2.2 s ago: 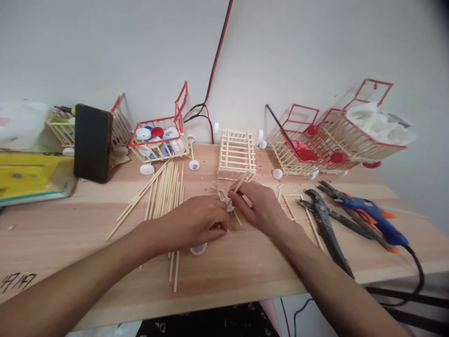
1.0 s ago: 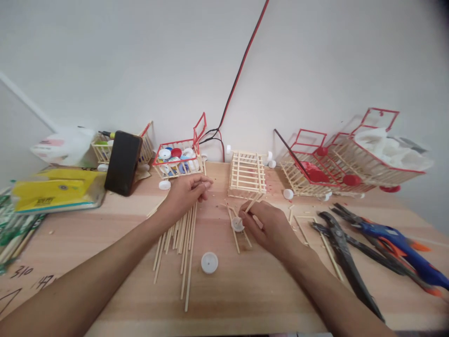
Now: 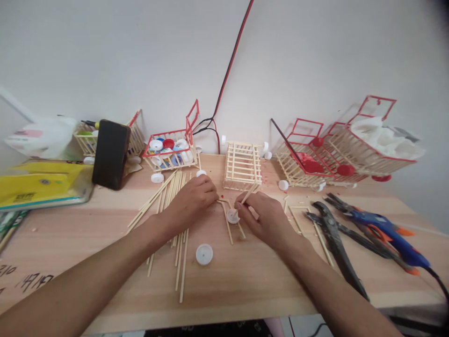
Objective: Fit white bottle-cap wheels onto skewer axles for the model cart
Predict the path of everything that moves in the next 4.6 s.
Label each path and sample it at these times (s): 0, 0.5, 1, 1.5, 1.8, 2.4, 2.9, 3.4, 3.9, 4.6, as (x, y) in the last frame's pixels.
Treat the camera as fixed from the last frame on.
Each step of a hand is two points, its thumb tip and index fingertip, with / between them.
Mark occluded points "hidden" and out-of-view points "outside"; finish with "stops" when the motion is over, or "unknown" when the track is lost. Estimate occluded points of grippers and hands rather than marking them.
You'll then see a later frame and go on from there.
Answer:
left hand: (220, 202)/(215, 205) (219, 200)/(213, 205) (222, 201)/(224, 202) (226, 209)/(230, 209) (226, 209)/(229, 210) (226, 210)/(225, 209) (230, 212)/(227, 209) (226, 205)/(230, 207) (222, 198)/(224, 201) (218, 196)/(221, 198)

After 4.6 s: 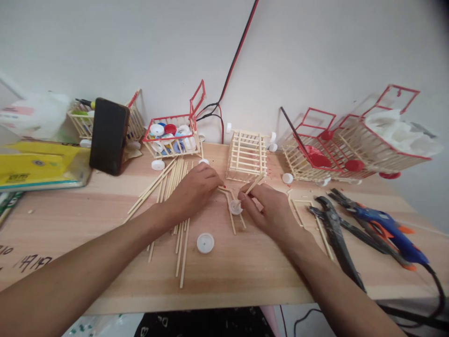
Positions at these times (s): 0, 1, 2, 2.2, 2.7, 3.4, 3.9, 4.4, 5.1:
straight wooden skewer axle: (249, 190) (250, 189) (249, 190) (250, 190) (250, 189) (250, 190) (251, 190) (249, 190) (277, 185)
left hand: (221, 186)/(224, 188) (234, 213)/(236, 202) (236, 209)/(236, 198) (237, 211)/(238, 200) (236, 216)/(240, 201) (235, 218)/(236, 199) (220, 183)/(226, 182) (222, 187)/(229, 184) (227, 184)/(229, 179)
right hand: (242, 197)/(242, 201) (242, 196)/(241, 200) (242, 197)/(241, 200) (242, 196)/(242, 200) (243, 196)/(242, 199) (242, 196)/(242, 200) (243, 195)/(242, 200) (243, 195)/(243, 201) (261, 190)/(254, 197)

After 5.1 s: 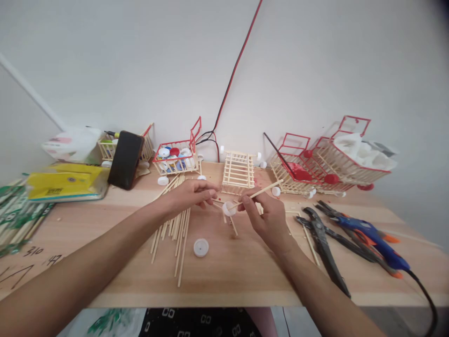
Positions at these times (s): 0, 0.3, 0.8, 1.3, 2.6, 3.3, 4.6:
white bottle cap with green logo: (229, 208) (230, 208) (233, 201) (226, 203) (222, 208) (210, 190) (220, 184)
straight wooden skewer axle: (256, 194) (256, 193) (270, 190) (264, 199) (258, 208) (241, 209) (227, 212)
bent wooden stick piece: (224, 214) (228, 222) (228, 222) (228, 222) (228, 222) (214, 219) (197, 212)
left hand: (219, 194)/(222, 191) (224, 214)/(230, 196) (221, 210)/(226, 198) (219, 201)/(231, 202) (222, 208)/(228, 201) (208, 189)/(215, 184) (213, 201)/(215, 193)
right hand: (244, 198)/(240, 204) (244, 198)/(241, 204) (255, 194)/(250, 197) (246, 202)/(239, 203) (238, 207)/(230, 208) (231, 210)/(226, 206) (225, 207)/(220, 205)

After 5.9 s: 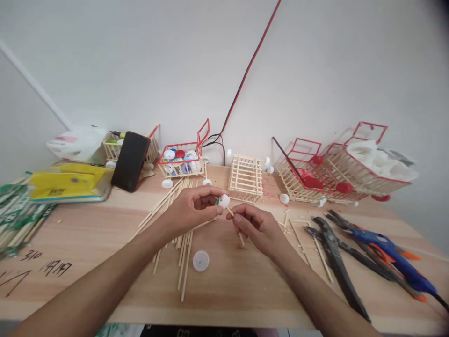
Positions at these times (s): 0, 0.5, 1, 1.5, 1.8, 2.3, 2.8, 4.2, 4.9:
white bottle cap with green logo: (222, 200) (223, 204) (227, 199) (223, 201) (225, 202) (225, 202) (235, 193) (236, 194) (233, 199)
left hand: (226, 210)/(229, 197) (225, 212)/(230, 200) (224, 206)/(226, 183) (229, 204)/(229, 198) (228, 205)/(231, 201) (229, 206)/(233, 201) (212, 187)/(217, 189) (238, 199)/(238, 187) (236, 203)/(238, 197)
right hand: (233, 216)/(228, 219) (232, 218)/(227, 222) (234, 216)/(230, 219) (230, 217)/(229, 222) (230, 218)/(228, 222) (230, 218)/(228, 222) (236, 211)/(233, 217) (245, 210)/(237, 219) (242, 214)/(234, 222)

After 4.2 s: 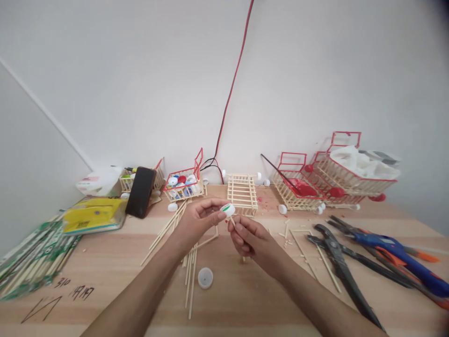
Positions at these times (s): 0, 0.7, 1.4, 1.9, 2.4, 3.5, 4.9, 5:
left hand: (228, 214)/(230, 204) (226, 218)/(229, 212) (216, 204)/(228, 202) (225, 213)/(230, 201) (224, 211)/(230, 200) (231, 217)/(233, 207) stops

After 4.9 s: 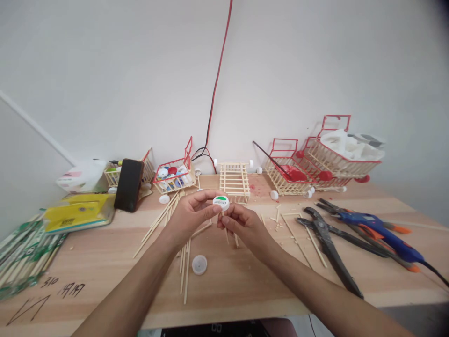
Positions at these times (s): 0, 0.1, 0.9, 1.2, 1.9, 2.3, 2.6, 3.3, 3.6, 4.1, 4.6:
white bottle cap with green logo: (221, 201) (221, 201) (232, 185) (221, 193) (217, 199) (218, 199) (218, 199) (219, 196) (223, 193) (231, 188) (231, 186)
straight wooden skewer axle: (225, 226) (225, 226) (238, 221) (237, 231) (235, 234) (234, 235) (233, 235) (232, 231) (233, 228) (237, 223) (236, 221)
bent wooden stick piece: (201, 229) (201, 229) (201, 229) (201, 229) (201, 229) (201, 229) (201, 229) (201, 229) (201, 229) (207, 226) (200, 242)
left hand: (221, 207)/(224, 196) (221, 207)/(224, 196) (220, 200)/(223, 197) (207, 190)/(213, 184) (214, 199)/(222, 193) (216, 201)/(222, 194) (216, 202)/(221, 195) (206, 192)/(215, 190) (208, 193)/(213, 195) (206, 227)/(201, 229) (209, 219)/(207, 225)
right hand: (222, 218)/(224, 223) (222, 218)/(224, 223) (236, 204)/(230, 210) (230, 210)/(224, 217) (225, 215)/(222, 223) (225, 216)/(221, 223) (223, 217)/(221, 223) (225, 214)/(223, 222) (228, 211)/(226, 219) (232, 205)/(231, 213) (232, 204)/(231, 211)

